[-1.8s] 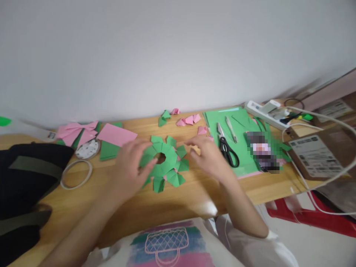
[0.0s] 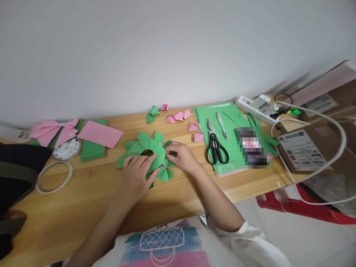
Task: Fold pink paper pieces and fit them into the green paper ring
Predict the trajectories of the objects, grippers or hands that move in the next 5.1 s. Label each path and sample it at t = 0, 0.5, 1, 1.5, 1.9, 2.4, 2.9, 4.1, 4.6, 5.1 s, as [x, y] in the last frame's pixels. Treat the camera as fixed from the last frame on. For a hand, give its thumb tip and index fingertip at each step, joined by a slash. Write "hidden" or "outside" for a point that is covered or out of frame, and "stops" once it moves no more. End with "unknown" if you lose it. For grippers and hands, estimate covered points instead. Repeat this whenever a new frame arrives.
left hand: [158, 166]/[156, 156] [160, 167]/[157, 154] [160, 166]/[158, 154] [153, 151]/[157, 148] [152, 151]/[156, 147] [155, 157]/[161, 150] [149, 155]/[159, 150] [151, 157]/[158, 151] [152, 155]/[160, 149] [151, 157]/[157, 153]

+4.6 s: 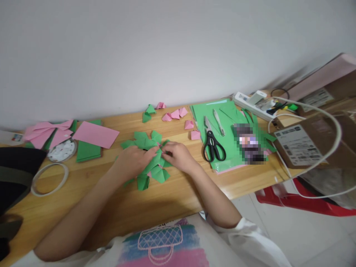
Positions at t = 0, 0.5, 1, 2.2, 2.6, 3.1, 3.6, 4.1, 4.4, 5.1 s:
smartphone: [248, 142] [248, 142] [248, 142] [248, 142] [247, 143] [248, 143] [247, 143] [252, 144] [255, 145] [253, 147]
left hand: [149, 155]/[156, 148] [148, 156]/[154, 152] [147, 155]/[154, 152] [144, 156]/[153, 148] [145, 156]/[154, 148] [147, 157]/[154, 148] [146, 157]/[154, 148] [147, 157]/[156, 149] [147, 157]/[156, 149] [140, 159]/[154, 150]
right hand: [162, 155]/[164, 159] [162, 155]/[164, 159] [162, 155]/[165, 159] [190, 143]/[188, 137] [250, 155]/[255, 148] [245, 155]/[251, 146] [241, 156]/[257, 147] [247, 155]/[265, 145] [254, 157]/[267, 145] [255, 162]/[265, 148]

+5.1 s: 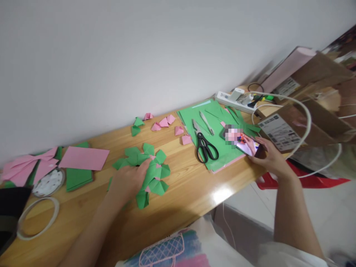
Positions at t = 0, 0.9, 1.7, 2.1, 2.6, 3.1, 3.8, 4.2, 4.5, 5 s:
green paper ring: [142, 170] [143, 170] [148, 168] [152, 174] [149, 185] [142, 175] [142, 162] stops
left hand: [135, 174]/[148, 162] [143, 169]/[147, 166] [147, 165]/[151, 160] [149, 166]/[154, 159] [145, 171]/[150, 159] [136, 162]/[138, 152] [151, 172]/[151, 159] [150, 170]/[149, 158] [149, 170]/[149, 158] [148, 172]/[149, 159]
right hand: [247, 154]/[252, 140] [247, 154]/[251, 138] [169, 159]/[163, 160] [172, 150]/[169, 151] [175, 145]/[173, 146] [177, 139]/[170, 148] [173, 146]/[169, 155] stops

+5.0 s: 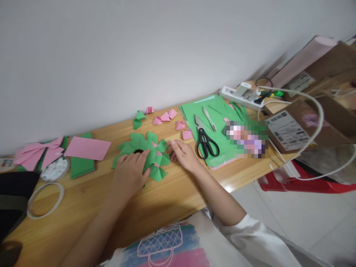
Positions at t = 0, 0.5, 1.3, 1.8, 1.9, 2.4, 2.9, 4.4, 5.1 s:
left hand: [147, 164]/[149, 152] [147, 165]/[149, 152] [148, 165]/[148, 152] [149, 165]/[148, 154] [149, 166]/[147, 154] [143, 169]/[141, 159] [144, 168]/[142, 160] [147, 166]/[143, 155] [146, 167]/[143, 158]
right hand: [171, 141]/[168, 151] [170, 140]/[168, 151] [169, 140]/[168, 152] [169, 140]/[169, 152] [168, 140]/[169, 152] [166, 142]/[169, 151] [167, 143]/[168, 148] [151, 165]/[149, 154] [151, 165]/[149, 154]

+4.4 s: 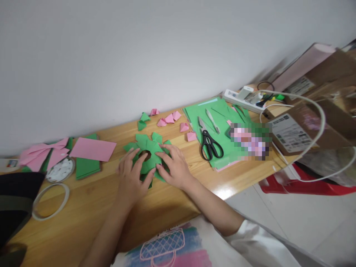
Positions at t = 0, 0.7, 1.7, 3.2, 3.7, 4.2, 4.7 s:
right hand: [157, 166]/[154, 155] [157, 166]/[154, 155] [157, 167]/[153, 154] [237, 144]/[250, 137] [236, 147]/[250, 140] [237, 147]/[251, 141] [234, 145]/[245, 138]

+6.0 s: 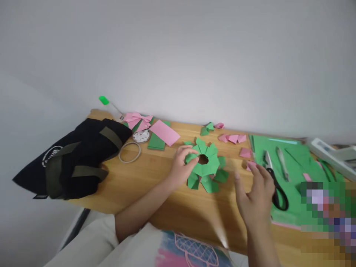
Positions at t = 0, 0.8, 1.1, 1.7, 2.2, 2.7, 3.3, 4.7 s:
green paper ring: [204, 161] [202, 161] [202, 160] [203, 161] [202, 161] [198, 157] [198, 154] [200, 162]
folded pink paper piece: [250, 166] [250, 166] [250, 166] [250, 166] [250, 166] [250, 166] [250, 166] [236, 176]
left hand: [196, 158]/[197, 154] [179, 150]/[180, 151] [182, 153]/[185, 154] [184, 162]/[189, 157] [186, 156]/[188, 157] [185, 153]/[186, 152] [183, 151]/[185, 151] [181, 152]/[188, 149]
right hand: [237, 175]/[247, 163] [243, 167]/[242, 166] [225, 167]/[222, 169] [220, 172]/[218, 167] [217, 172]/[217, 170] [240, 177]/[230, 166] [227, 173]/[224, 169] [242, 174]/[242, 181]

